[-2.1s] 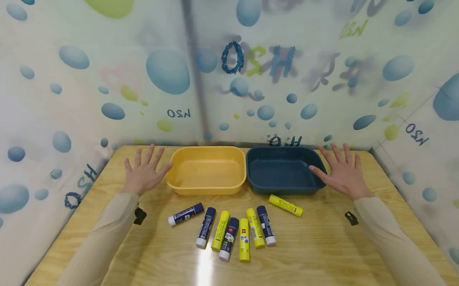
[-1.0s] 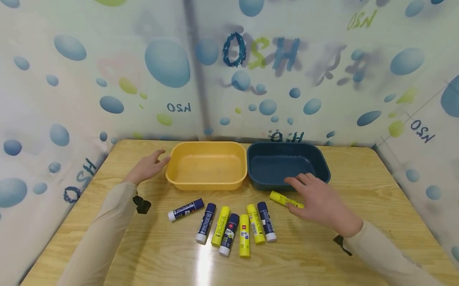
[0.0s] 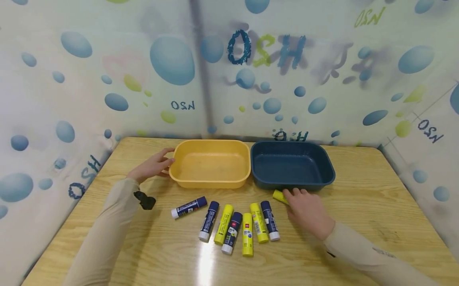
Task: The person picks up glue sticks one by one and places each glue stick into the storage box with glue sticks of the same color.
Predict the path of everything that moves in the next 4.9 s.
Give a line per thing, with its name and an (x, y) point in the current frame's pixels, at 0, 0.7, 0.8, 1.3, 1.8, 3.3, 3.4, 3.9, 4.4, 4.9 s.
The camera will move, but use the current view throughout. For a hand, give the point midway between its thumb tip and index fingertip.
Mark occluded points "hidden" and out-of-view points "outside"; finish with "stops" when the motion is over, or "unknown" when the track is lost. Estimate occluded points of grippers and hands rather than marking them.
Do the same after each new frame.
yellow glue stick: (282, 198) (280, 201) (280, 201) (276, 199) (277, 189) (276, 161) (276, 162) (268, 165) (260, 167) (261, 168)
right hand: (283, 201) (282, 204) (282, 204) (277, 202) (276, 192) (271, 163) (270, 163) (263, 165) (257, 168) (258, 164)

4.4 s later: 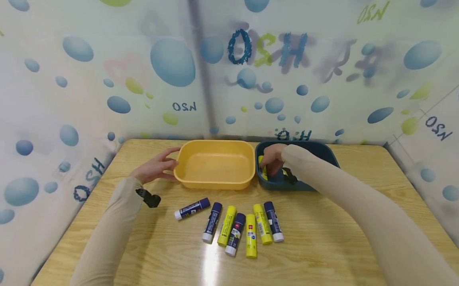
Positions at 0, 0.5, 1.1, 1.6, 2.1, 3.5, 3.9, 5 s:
dark blue glue stick: (273, 222) (273, 222) (273, 222) (273, 222) (273, 222) (275, 222) (274, 217) (256, 190)
right hand: (259, 169) (261, 164) (259, 169) (265, 195) (273, 216) (267, 216) (265, 211) (249, 186)

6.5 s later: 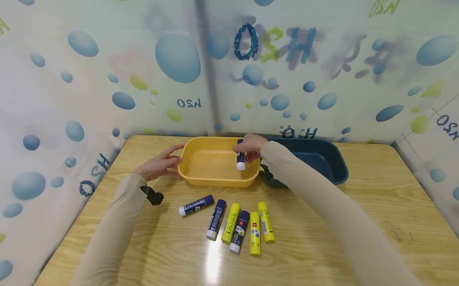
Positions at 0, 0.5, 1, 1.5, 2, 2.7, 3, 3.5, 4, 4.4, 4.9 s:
dark blue glue stick: (241, 155) (240, 158) (240, 163) (243, 166) (256, 165) stops
right hand: (235, 154) (233, 155) (235, 159) (237, 159) (232, 160) (232, 164) (237, 170) (245, 186) (253, 210) (260, 225) (265, 229)

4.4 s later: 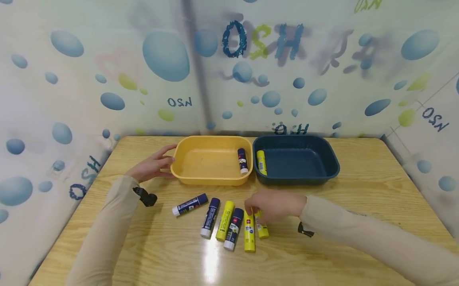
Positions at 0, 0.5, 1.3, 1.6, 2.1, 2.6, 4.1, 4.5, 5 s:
yellow glue stick: (262, 226) (264, 225) (269, 223) (269, 222) (265, 222) (266, 222) (269, 170) (273, 167) (270, 167)
right hand: (253, 222) (258, 225) (261, 219) (260, 216) (258, 216) (260, 215) (267, 167) (271, 164) (267, 166)

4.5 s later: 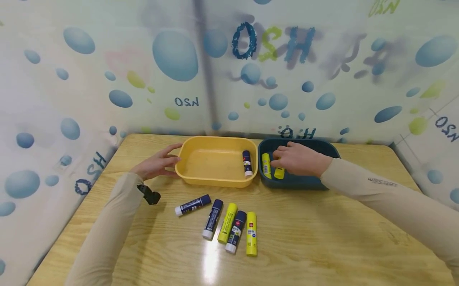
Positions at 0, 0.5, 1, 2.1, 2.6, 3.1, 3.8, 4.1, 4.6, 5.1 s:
right hand: (276, 168) (272, 169) (274, 170) (277, 173) (276, 178) (281, 184) (273, 201) (269, 209) (264, 218) (254, 227)

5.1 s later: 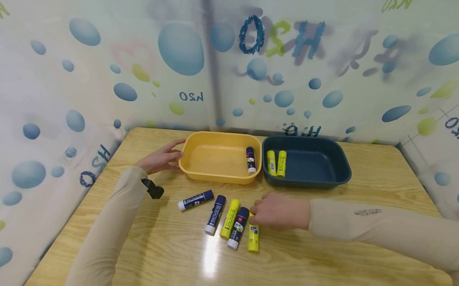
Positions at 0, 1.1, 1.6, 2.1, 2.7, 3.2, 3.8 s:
yellow glue stick with red logo: (254, 234) (256, 242) (263, 239) (268, 221) (283, 195) (291, 176) (294, 168)
right hand: (257, 224) (248, 234) (259, 230) (268, 210) (284, 189) (290, 169) (293, 161)

